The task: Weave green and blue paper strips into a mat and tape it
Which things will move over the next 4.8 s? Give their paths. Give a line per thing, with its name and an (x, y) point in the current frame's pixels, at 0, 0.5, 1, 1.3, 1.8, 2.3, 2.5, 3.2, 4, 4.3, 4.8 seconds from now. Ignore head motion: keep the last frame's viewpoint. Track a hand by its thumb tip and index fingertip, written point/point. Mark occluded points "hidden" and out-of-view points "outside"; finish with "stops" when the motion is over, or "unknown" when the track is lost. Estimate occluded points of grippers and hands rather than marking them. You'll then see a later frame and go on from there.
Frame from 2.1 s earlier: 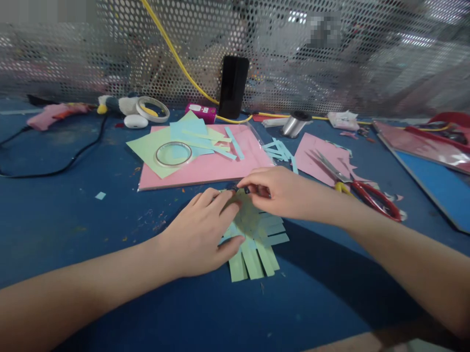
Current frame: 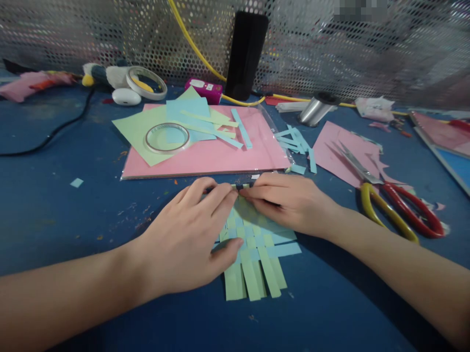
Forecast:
green and blue woven paper mat: (249, 239) (249, 238) (249, 238) (249, 239) (252, 242) (254, 238) (244, 232) (262, 259) (257, 270) stops
left hand: (239, 234)/(237, 194) (239, 235)/(237, 195) (239, 234)/(236, 199) (237, 233)/(235, 196) (241, 234)/(241, 199) (237, 222)/(242, 197) (231, 207)/(236, 193) (250, 261)/(255, 210) (231, 207)/(225, 201) (229, 212)/(223, 202) (229, 213)/(225, 197)
right hand: (253, 198)/(237, 197) (263, 197)/(238, 197) (264, 201)/(243, 205) (263, 203)/(239, 206) (279, 184)/(258, 192) (279, 184)/(257, 192) (274, 183)/(256, 189) (259, 204)/(267, 180) (260, 215)/(258, 193) (257, 216)/(253, 194) (248, 209)/(243, 201)

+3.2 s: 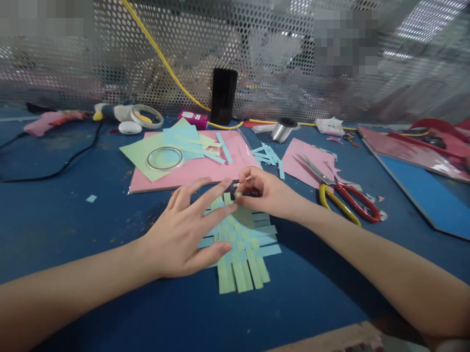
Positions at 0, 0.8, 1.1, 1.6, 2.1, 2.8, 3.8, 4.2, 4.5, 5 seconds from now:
green and blue woven paper mat: (236, 240) (235, 250) stops
left hand: (230, 243)/(234, 209) (216, 208)/(213, 205) (215, 213)/(211, 206) (215, 213)/(212, 202) (209, 229)/(196, 210) (208, 220)/(205, 214) (209, 224)/(213, 218) (207, 227)/(211, 227) (208, 227)/(216, 222) (208, 226)/(218, 221)
right hand: (237, 204)/(242, 186) (238, 213)/(236, 196) (237, 213)/(232, 197) (230, 209)/(226, 203) (234, 223)/(235, 215) (233, 235)/(224, 217) (219, 229)/(222, 219) (238, 211)/(228, 218) (243, 214)/(233, 227) (249, 207)/(237, 221)

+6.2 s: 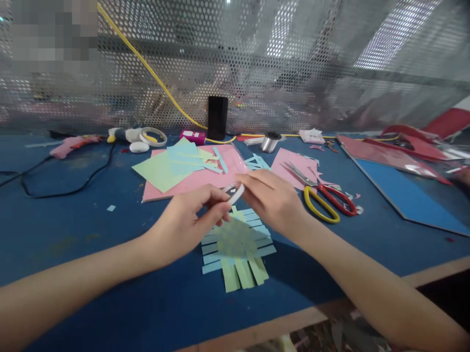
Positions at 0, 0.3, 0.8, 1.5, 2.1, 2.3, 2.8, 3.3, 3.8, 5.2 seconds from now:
thin white tape roll: (232, 196) (259, 180) (252, 197) (232, 180) (226, 184) (225, 184) (222, 185) (224, 185) (227, 183) (179, 169)
left hand: (227, 202)/(229, 207) (253, 197)/(259, 210) (251, 207)/(250, 223) (240, 192)/(238, 206) (231, 202)/(238, 208) (231, 200)/(239, 207) (230, 201)/(236, 209) (231, 200)/(236, 210) (230, 200)/(236, 211) (215, 234)/(215, 224)
right hand: (243, 187)/(232, 179) (252, 175)/(254, 199) (259, 185)/(250, 181) (251, 193)/(238, 181) (243, 194)/(240, 196) (244, 193)/(236, 189) (244, 194)/(233, 192) (243, 193)/(236, 189) (246, 193)/(238, 200) (217, 204)/(219, 212)

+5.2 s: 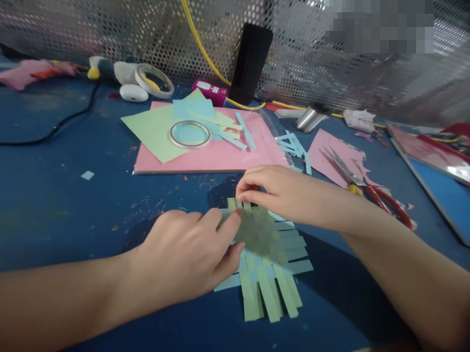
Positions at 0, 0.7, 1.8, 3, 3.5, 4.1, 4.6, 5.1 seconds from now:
left hand: (236, 238)/(233, 219) (234, 239)/(232, 220) (231, 238)/(223, 229) (233, 238)/(229, 222) (233, 239)/(229, 221) (229, 237)/(227, 221) (228, 235)/(226, 225) (230, 237)/(229, 221)
right hand: (239, 194)/(239, 203) (237, 196)/(232, 202) (242, 199)/(245, 208) (240, 196)/(241, 204) (239, 196)/(240, 202) (241, 196)/(239, 207) (239, 196)/(244, 213) (245, 192)/(245, 204)

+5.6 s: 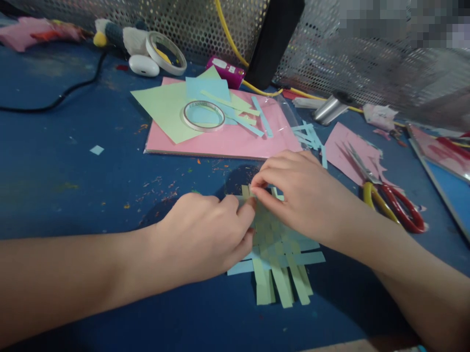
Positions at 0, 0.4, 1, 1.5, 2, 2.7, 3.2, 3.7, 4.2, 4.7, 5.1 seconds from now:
left hand: (245, 224)/(243, 211) (245, 224)/(242, 213) (244, 223)/(241, 215) (246, 224)/(238, 220) (244, 225)/(235, 221) (240, 226)/(230, 228) (239, 227)/(229, 229) (238, 227)/(233, 225) (237, 226)/(231, 224) (239, 226)/(229, 228) (239, 224)/(230, 231)

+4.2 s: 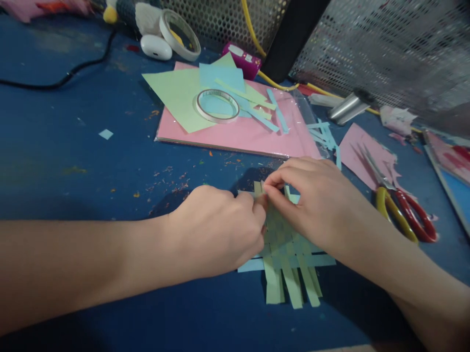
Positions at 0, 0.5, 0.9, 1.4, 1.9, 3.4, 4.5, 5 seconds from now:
left hand: (248, 223)/(240, 220) (250, 223)/(239, 224) (251, 221)/(240, 228) (248, 223)/(237, 226) (250, 222)/(238, 227) (250, 226)/(240, 222) (249, 226)/(252, 207) (248, 225)/(256, 202)

